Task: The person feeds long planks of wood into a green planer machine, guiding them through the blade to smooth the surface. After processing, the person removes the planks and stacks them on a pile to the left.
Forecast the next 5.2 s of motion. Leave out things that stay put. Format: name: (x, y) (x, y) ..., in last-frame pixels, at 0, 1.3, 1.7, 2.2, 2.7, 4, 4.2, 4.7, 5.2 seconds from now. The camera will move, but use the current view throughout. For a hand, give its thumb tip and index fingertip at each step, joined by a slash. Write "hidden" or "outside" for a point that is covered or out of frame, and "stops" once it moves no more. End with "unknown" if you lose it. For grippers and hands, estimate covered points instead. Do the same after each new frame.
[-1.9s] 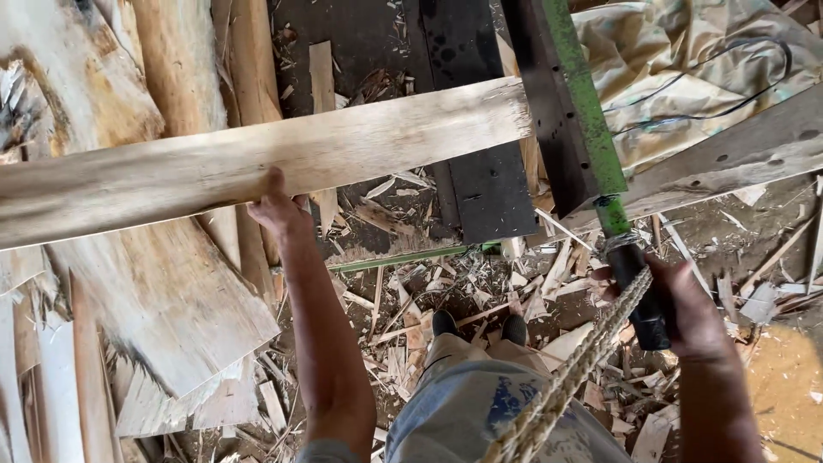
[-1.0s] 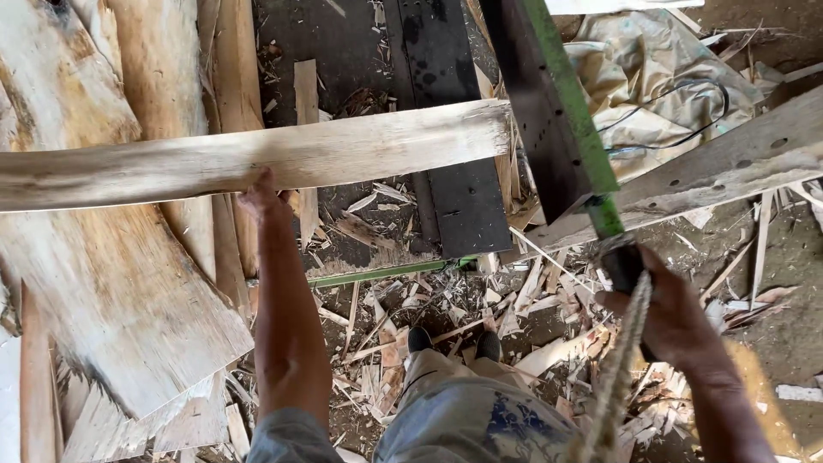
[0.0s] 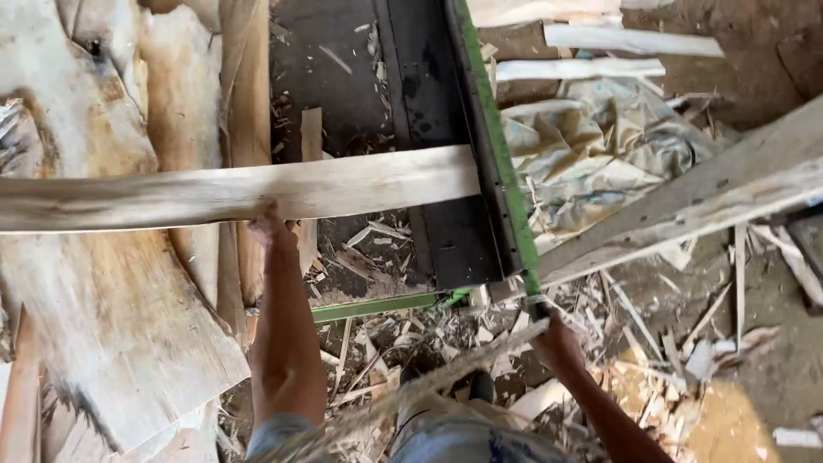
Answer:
long narrow wood veneer strip: (238, 194) (370, 178) (335, 184) (366, 242) (269, 286) (262, 213) (266, 210) (240, 192) (350, 175)
green cutter blade lever with black handle: (495, 161) (534, 141) (534, 141) (534, 141) (534, 141) (546, 129) (532, 143) (527, 145) (533, 136)
left hand: (269, 197)/(257, 205) (365, 192)/(359, 191) (318, 192)/(301, 179) (226, 355)/(245, 336) (282, 346)/(286, 341) (327, 211)/(315, 224) (328, 209)/(326, 210) (312, 201)/(309, 198) (382, 220)/(381, 209)

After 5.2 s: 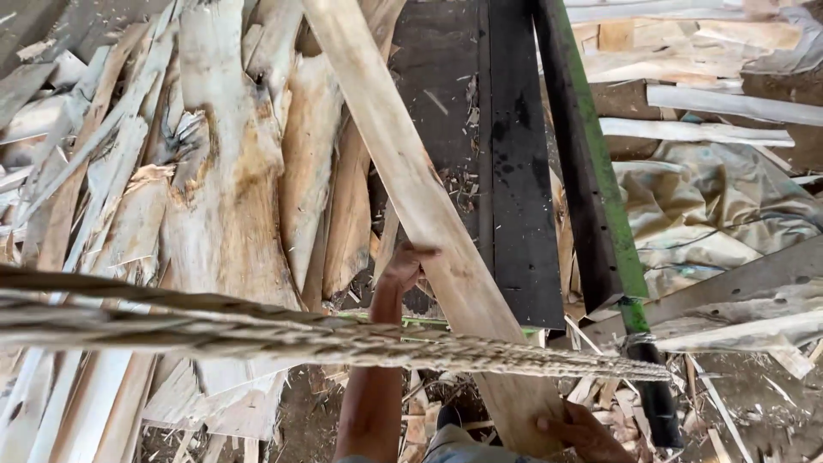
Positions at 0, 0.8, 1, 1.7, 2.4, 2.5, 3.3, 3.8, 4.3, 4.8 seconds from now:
long narrow wood veneer strip: (418, 206) (601, 26) hidden hidden hidden hidden hidden hidden hidden hidden
wide notched wood veneer sheet: (231, 186) (231, 186) (231, 186) (231, 186) (195, 206) (196, 207) (191, 198) (411, 172) (483, 218) (500, 227)
thin bent wood splinter: (148, 175) (148, 175) (148, 175) (148, 175) (148, 175) (148, 175) (154, 84) (469, 28) (528, 144) (549, 142)
left hand: (441, 251)/(442, 240) (416, 232)/(415, 223) (380, 282)/(381, 274) (356, 339)/(357, 332) (256, 341)/(214, 337) (240, 343)/(212, 341) (270, 344)/(278, 327) (433, 332)/(406, 286) (447, 329)/(441, 315) (438, 352)/(437, 342)
right hand: (547, 422)/(539, 412) (491, 248)/(496, 216) (421, 337)/(412, 324) (458, 397)/(454, 386) (321, 324)/(344, 293) (311, 318)/(340, 290) (292, 397)/(296, 324) (414, 362)/(421, 347) (475, 386)/(469, 378) (592, 385)/(578, 379)

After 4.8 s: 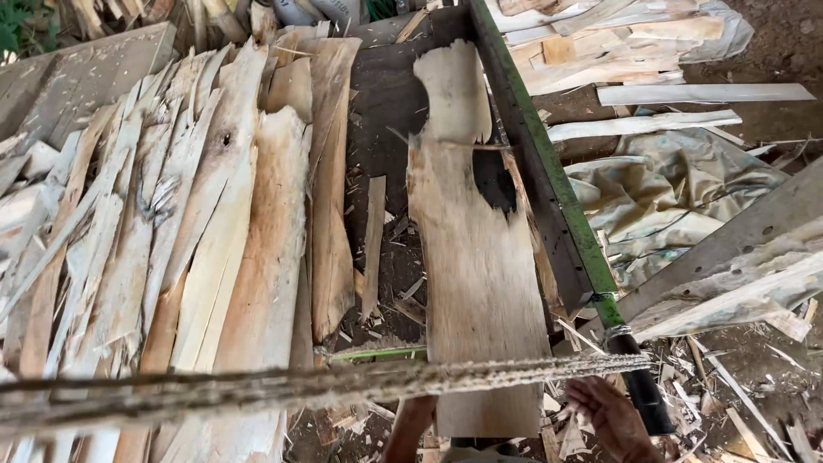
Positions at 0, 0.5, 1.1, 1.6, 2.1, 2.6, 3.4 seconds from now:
wide notched wood veneer sheet: (472, 244) (430, 258) (420, 279) (422, 284) (429, 285) (456, 257) (483, 247)
thin bent wood splinter: (504, 157) (481, 173) (502, 193) (512, 195) (530, 283) hidden hidden
left hand: (438, 378)/(436, 367) (383, 390)/(383, 371) (344, 443)/(343, 412) (345, 446)/(347, 415) (362, 444)/(364, 423) (420, 394)/(420, 367) (484, 398)/(490, 377)
right hand: (591, 383)/(578, 379) (508, 307)/(511, 295) (495, 232)/(496, 231) (491, 226)/(489, 224) (505, 305)/(498, 310) (568, 453)/(564, 446) (613, 392)/(620, 357)

